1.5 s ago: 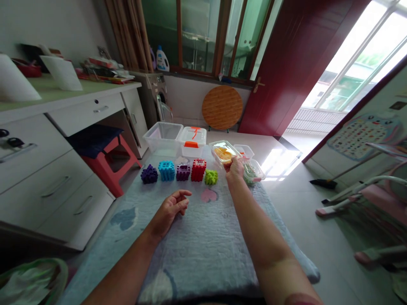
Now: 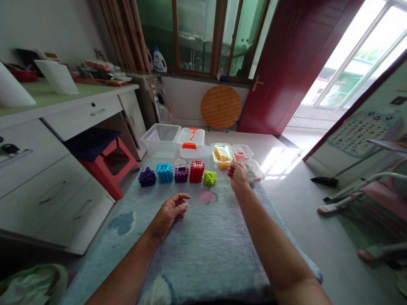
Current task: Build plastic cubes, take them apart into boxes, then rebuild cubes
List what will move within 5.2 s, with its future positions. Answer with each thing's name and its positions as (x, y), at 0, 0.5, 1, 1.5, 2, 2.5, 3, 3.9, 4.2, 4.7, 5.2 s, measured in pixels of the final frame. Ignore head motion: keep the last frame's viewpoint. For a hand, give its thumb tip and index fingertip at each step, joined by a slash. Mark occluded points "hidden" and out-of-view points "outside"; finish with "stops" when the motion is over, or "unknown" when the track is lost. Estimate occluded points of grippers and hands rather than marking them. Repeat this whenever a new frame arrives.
clear storage box with orange latches: (190, 148) (190, 148) (190, 148) (195, 131) (207, 198) (194, 221) (194, 227) (197, 224) (194, 226) (195, 217) (194, 217)
clear lid with orange handle: (191, 136) (191, 136) (191, 136) (197, 120) (211, 184) (194, 212) (195, 217) (197, 214) (193, 217) (236, 198) (267, 212)
left hand: (188, 204)/(189, 198) (178, 195)/(181, 190) (179, 193)/(183, 188) (179, 193)/(183, 189) (165, 190)/(170, 187) (169, 199)/(172, 185) (172, 203)/(172, 188) (166, 204)/(172, 190) (168, 204)/(172, 190) (159, 194)/(170, 187) (168, 201)/(176, 189)
right hand: (230, 165)/(233, 165) (202, 147)/(205, 145) (198, 143)/(203, 143) (210, 131)/(212, 132) (243, 180)/(246, 182) (226, 195)/(227, 196) (227, 211)/(223, 203) (236, 198)/(234, 189) (209, 210)/(206, 209) (253, 197)/(249, 194) (278, 209)/(274, 208)

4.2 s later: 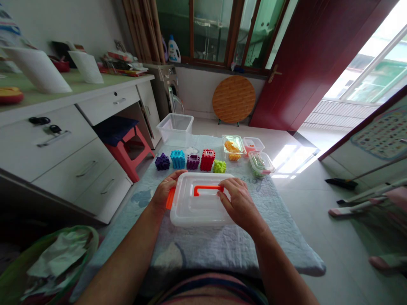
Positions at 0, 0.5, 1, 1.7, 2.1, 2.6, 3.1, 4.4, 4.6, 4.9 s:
clear lid with orange handle: (203, 197) (245, 182) (275, 199) (264, 211) (249, 206) stops
stack of lime green pieces: (219, 165) (219, 165) (219, 165) (219, 165) (219, 165) (217, 164) (217, 166) (208, 196) (205, 202) (204, 205)
left hand: (182, 184)/(185, 173) (174, 174)/(183, 170) (181, 181)/(188, 172) (181, 181)/(188, 172) (181, 178)/(189, 172) (181, 178)/(188, 170) (180, 178)/(187, 170) stops
right hand: (219, 192)/(216, 191) (262, 183)/(258, 181) (286, 199)/(282, 198) (267, 206)/(265, 209) (239, 173)/(238, 173) (217, 171)/(219, 162) (218, 171)/(220, 165) (209, 209)/(208, 195) (208, 213)/(205, 200) (208, 217)/(205, 202)

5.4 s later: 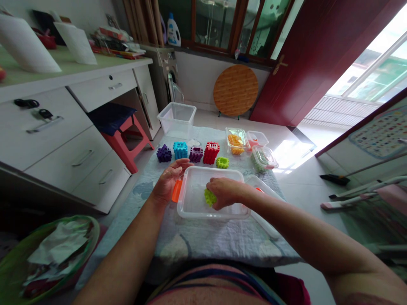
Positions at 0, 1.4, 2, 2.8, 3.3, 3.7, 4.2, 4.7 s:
stack of lime green pieces: (211, 197) (226, 207) stops
stack of lime green pieces: (222, 163) (222, 163) (221, 163) (217, 168) (200, 197) (203, 196) hidden hidden
left hand: (181, 169)/(187, 161) (177, 166)/(180, 161) stops
right hand: (215, 208)/(210, 194) (219, 203)/(217, 197) (221, 169)/(221, 159) (216, 179)/(210, 164) (202, 208)/(198, 194) (203, 197)/(200, 192) (205, 191)/(207, 192) unknown

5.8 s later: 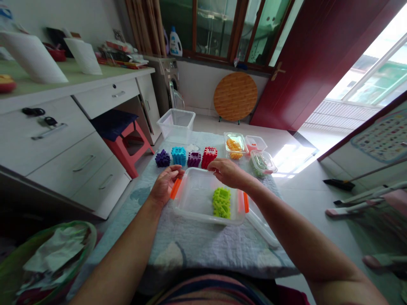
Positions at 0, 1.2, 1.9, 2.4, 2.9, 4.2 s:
red pieces with white window: (210, 152) (209, 151) (202, 190) (197, 209) (201, 212) (203, 211)
right hand: (217, 173)/(209, 175) (211, 159)/(212, 151) (207, 200)/(203, 186) (200, 213)/(199, 202) (196, 210)/(189, 208) (210, 165)/(211, 157)

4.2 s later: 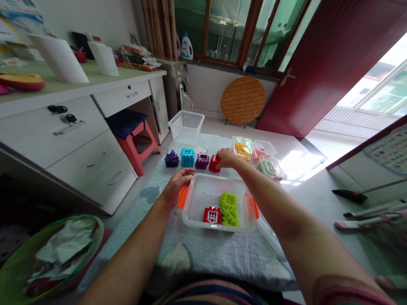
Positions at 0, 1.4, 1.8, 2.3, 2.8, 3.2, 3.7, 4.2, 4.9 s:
stack of red pieces: (216, 160) (207, 198) (204, 194) (202, 194) (211, 200) (208, 201) stops
right hand: (218, 168)/(219, 160) (212, 203)/(211, 196) (215, 202)/(215, 195) (208, 192)/(202, 190) (220, 202)/(216, 201) (211, 201)/(210, 202) (219, 200)/(217, 200) (220, 196)/(217, 198) (218, 172)/(217, 161)

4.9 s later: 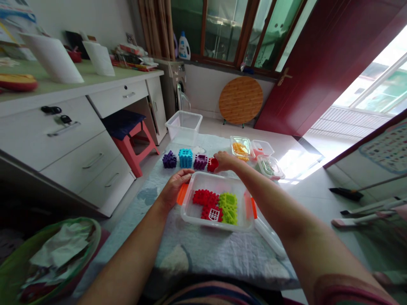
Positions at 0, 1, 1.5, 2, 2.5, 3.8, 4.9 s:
stack of red pieces: (214, 164) (202, 201) (195, 206) (198, 207) stops
right hand: (216, 173)/(215, 161) (205, 213)/(206, 200) (196, 216)/(199, 202) (206, 211)/(207, 199) (216, 205)/(216, 197) (260, 204)/(256, 198) (252, 185)/(249, 177)

